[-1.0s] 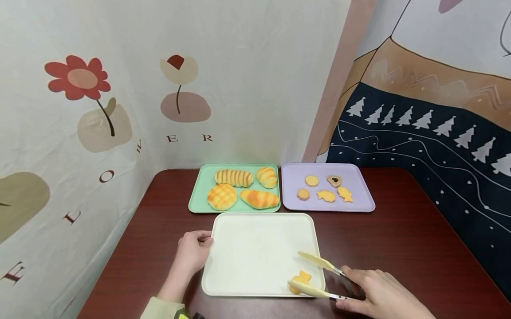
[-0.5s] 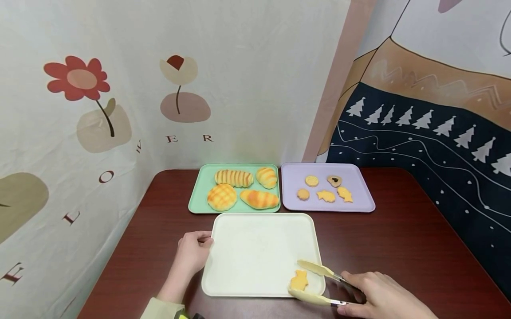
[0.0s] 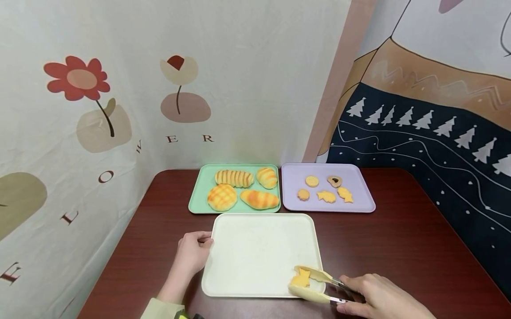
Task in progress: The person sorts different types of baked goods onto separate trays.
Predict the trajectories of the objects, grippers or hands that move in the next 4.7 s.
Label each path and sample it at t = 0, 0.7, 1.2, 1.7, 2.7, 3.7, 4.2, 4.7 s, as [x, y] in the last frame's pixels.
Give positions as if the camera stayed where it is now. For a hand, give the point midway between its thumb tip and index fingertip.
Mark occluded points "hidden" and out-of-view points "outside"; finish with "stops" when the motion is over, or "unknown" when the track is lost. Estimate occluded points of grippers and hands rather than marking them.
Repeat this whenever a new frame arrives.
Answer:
yellow-tipped tongs: [329, 290] [329, 281] [328, 261] [326, 235] [325, 202] [316, 188] stops
yellow fish-shaped cookie: [301, 279] [302, 270] [302, 249] [301, 224] [302, 193] [297, 179] stops
right hand: [332, 304] [330, 291] [329, 264] [327, 237] [324, 206] [313, 191] [310, 194] [309, 189]

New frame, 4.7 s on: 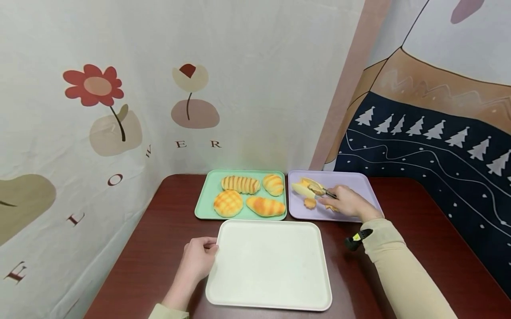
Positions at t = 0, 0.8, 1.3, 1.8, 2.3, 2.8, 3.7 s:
yellow-tipped tongs: [321, 193] [328, 192] [336, 199] [348, 215] [363, 242] [371, 255] [369, 259]
right hand: [316, 197] [325, 193] [334, 201] [345, 221] [357, 248] [367, 260] [367, 262]

